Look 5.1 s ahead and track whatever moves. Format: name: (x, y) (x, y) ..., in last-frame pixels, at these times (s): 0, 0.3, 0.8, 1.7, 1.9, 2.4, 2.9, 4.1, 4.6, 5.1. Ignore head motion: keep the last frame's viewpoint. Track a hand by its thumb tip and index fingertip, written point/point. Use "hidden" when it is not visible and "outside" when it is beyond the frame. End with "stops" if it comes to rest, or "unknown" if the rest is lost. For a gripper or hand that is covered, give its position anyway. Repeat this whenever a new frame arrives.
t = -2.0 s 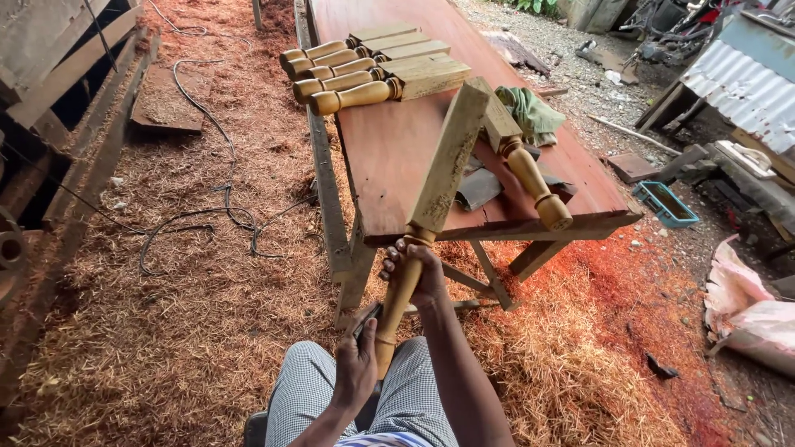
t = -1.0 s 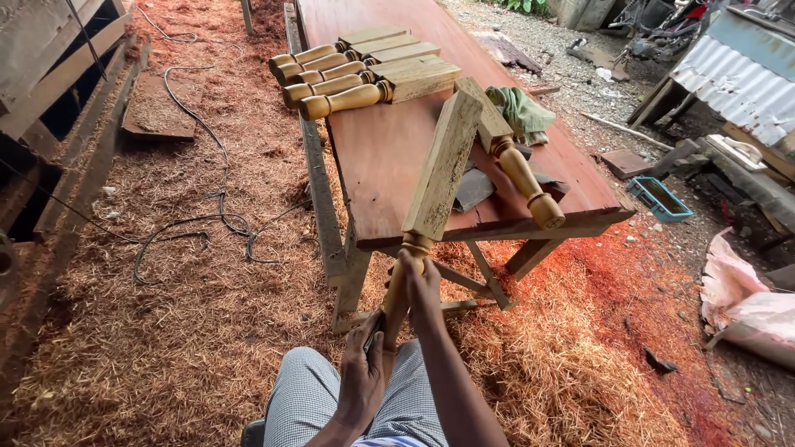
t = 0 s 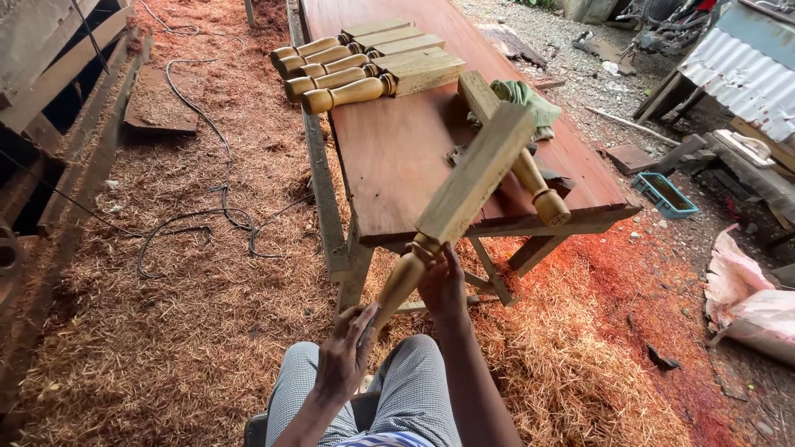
turned wooden table leg: (429, 242) (434, 246) (445, 223) (361, 199) (360, 199) (364, 185) stops
small folded gray sandpaper: (368, 328) (356, 327) (313, 279) (222, 198) (208, 191) (336, 164) (342, 177) (332, 165) stops
left hand: (370, 329)/(371, 305) (361, 328)/(362, 305) (317, 286)/(321, 265) (212, 193)/(214, 189) (211, 191)/(207, 179) (353, 182)/(347, 159) (365, 196)/(355, 170) (364, 183)/(355, 174) (366, 163)/(354, 179) (363, 184)/(351, 169)
right hand: (449, 243)/(427, 234) (458, 251)/(426, 242) (460, 226)/(430, 212) (411, 214)/(415, 157) (404, 214)/(403, 163) (405, 208)/(405, 165) (401, 172)/(405, 172) (408, 172)/(410, 176) (403, 183)/(411, 173) (402, 184)/(409, 173)

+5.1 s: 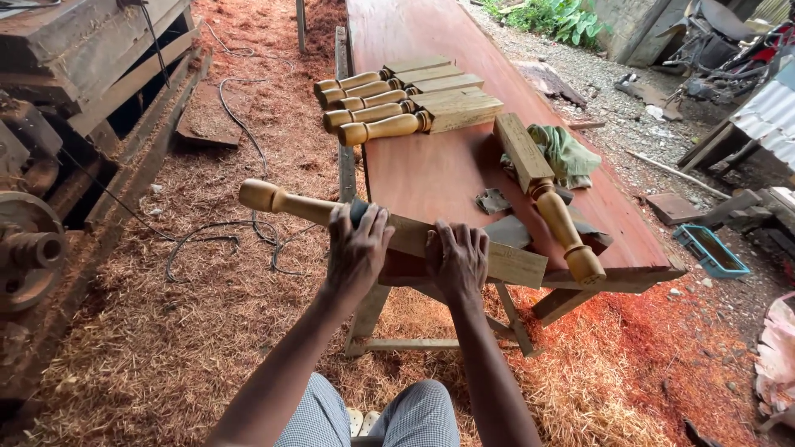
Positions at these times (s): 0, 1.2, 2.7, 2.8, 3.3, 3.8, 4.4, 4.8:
small folded gray sandpaper: (360, 211) (369, 203) (380, 210) (380, 209) (380, 204) (381, 200) (372, 219) (381, 211)
left hand: (392, 230)/(381, 214) (369, 204)/(363, 183) (387, 233)/(387, 216) (391, 216)/(387, 213) (391, 227)/(385, 213) (372, 201)/(377, 203) (376, 248)/(385, 224) (382, 239)/(387, 211)
right hand: (430, 233)/(439, 222) (434, 224)/(441, 219) (431, 219)/(438, 222) (431, 219)/(438, 222) (429, 221)/(437, 221) (412, 254)/(438, 226) (417, 251)/(427, 214) (420, 245)/(426, 213)

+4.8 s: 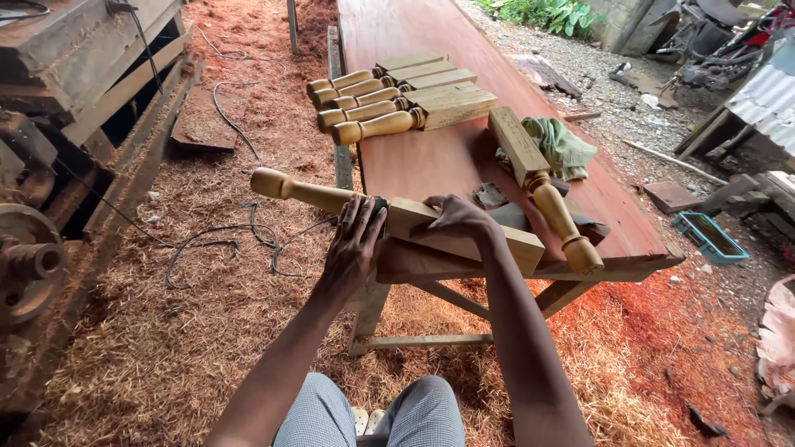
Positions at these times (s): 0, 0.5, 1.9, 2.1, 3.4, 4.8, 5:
left hand: (378, 234)/(382, 206) (393, 207)/(390, 194) (398, 211)/(391, 192) (393, 222)/(387, 201) stops

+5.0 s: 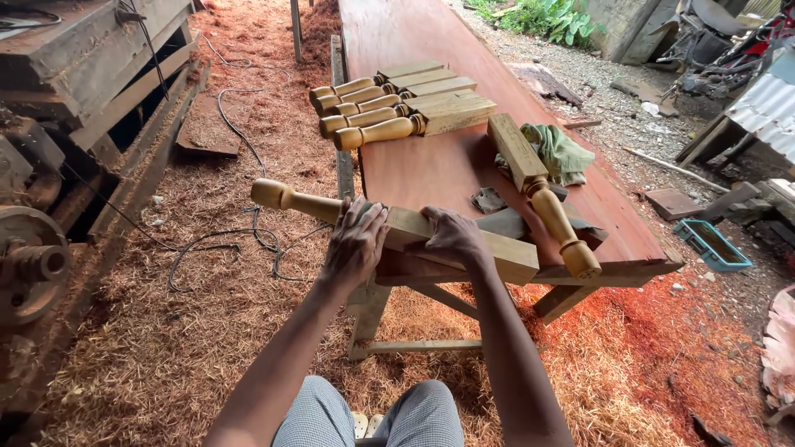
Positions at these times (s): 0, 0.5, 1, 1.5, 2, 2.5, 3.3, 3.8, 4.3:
left hand: (387, 224)/(382, 208) (387, 224)/(381, 210) (389, 224)/(382, 211) (388, 232)/(379, 219) (391, 219)/(386, 215) (383, 221)/(379, 215) (385, 238)/(382, 216) (384, 231)/(382, 218) (390, 204)/(378, 221)

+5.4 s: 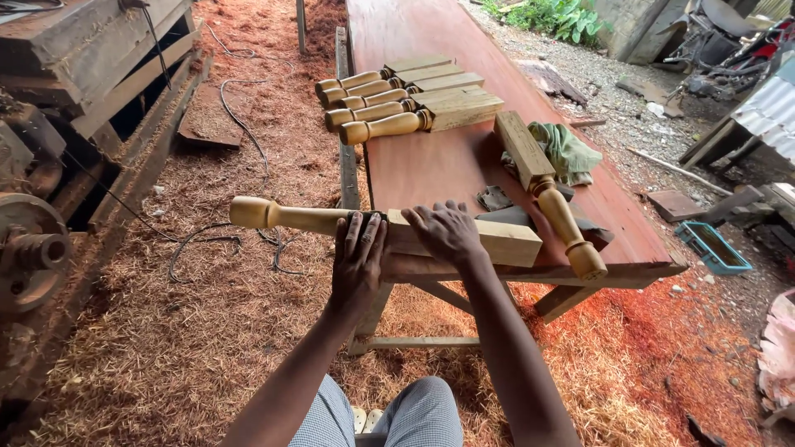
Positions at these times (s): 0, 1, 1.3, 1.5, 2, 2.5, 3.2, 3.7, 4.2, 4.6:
left hand: (380, 249)/(382, 223) (396, 212)/(388, 201) (398, 216)/(389, 204) (397, 208)/(390, 200) (395, 209)/(387, 199) (396, 201)/(390, 196) (396, 211)/(388, 200) (385, 206)/(375, 194) (386, 208)/(376, 196) (397, 211)/(387, 196)
right hand: (407, 217)/(418, 212) (428, 196)/(432, 211) (428, 197)/(432, 216) (428, 198)/(432, 213) (426, 196)/(431, 213) stops

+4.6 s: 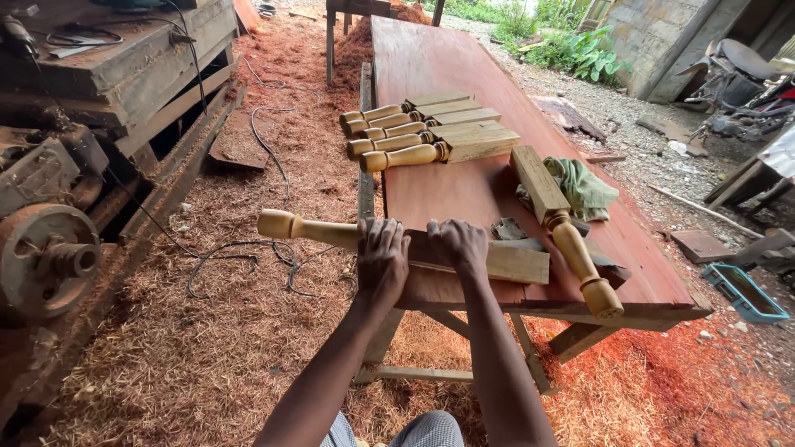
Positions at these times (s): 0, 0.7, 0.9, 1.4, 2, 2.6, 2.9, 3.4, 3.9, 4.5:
turned wooden table leg: (405, 246) (404, 255) (400, 259) (397, 264) (396, 263) (400, 264) (400, 266) (396, 265) (396, 254) (399, 250)
left hand: (408, 237)/(398, 222) (407, 246)/(401, 240) (405, 264)/(394, 246) (400, 276)/(389, 257) (404, 264)/(395, 249) (404, 275)/(395, 261) (405, 247)/(397, 250) (401, 261)/(393, 249) (398, 277)/(391, 253) (401, 250)/(394, 233)
right hand: (432, 222)/(443, 241) (439, 231)/(442, 243) (438, 241)/(442, 250) (435, 252)/(440, 253) (440, 251)/(442, 252) (441, 254)/(445, 257) (441, 255)/(444, 255) (440, 254)/(443, 258) (438, 235)/(441, 247) (444, 233)/(449, 236)

